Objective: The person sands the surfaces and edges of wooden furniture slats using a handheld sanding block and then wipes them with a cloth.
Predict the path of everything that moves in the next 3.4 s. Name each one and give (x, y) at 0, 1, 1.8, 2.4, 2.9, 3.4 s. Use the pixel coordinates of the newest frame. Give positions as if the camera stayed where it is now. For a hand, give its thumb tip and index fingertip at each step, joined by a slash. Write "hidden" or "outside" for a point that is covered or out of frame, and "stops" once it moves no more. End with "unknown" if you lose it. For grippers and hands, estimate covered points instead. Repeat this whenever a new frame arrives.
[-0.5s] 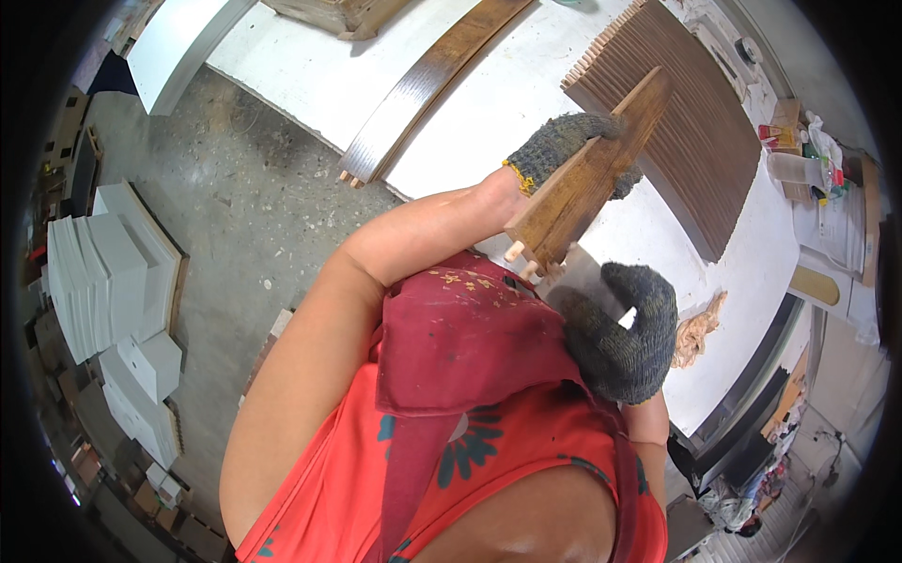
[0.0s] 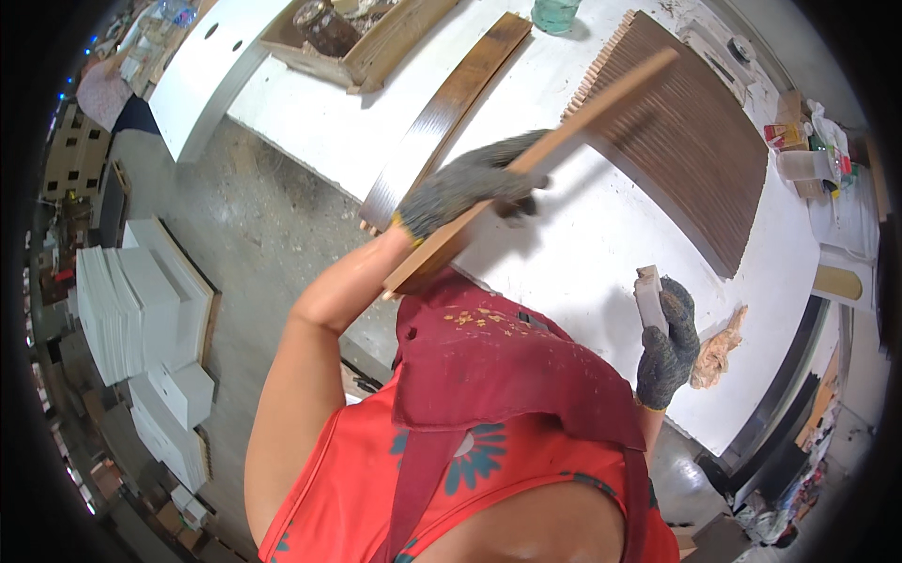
curved brown wooden slat: (533, 159) (467, 96) (635, 143) stops
small sanding block: (650, 300) (637, 283) (714, 295) (732, 297) (687, 330) (692, 320)
curved brown wooden slat: (653, 193) (653, 193) (653, 193) (653, 193) (639, 189) (679, 205)
left hand: (533, 191)/(543, 149) (441, 140)/(421, 96) (395, 85)/(375, 55) (660, 246)/(690, 207) (670, 250)/(704, 235) (714, 260)/(716, 242)
right hand: (643, 332)/(659, 296) (647, 306)/(646, 278) (711, 303)/(719, 294) (730, 297)/(734, 286) (694, 351)/(694, 323) (699, 343)/(697, 310)

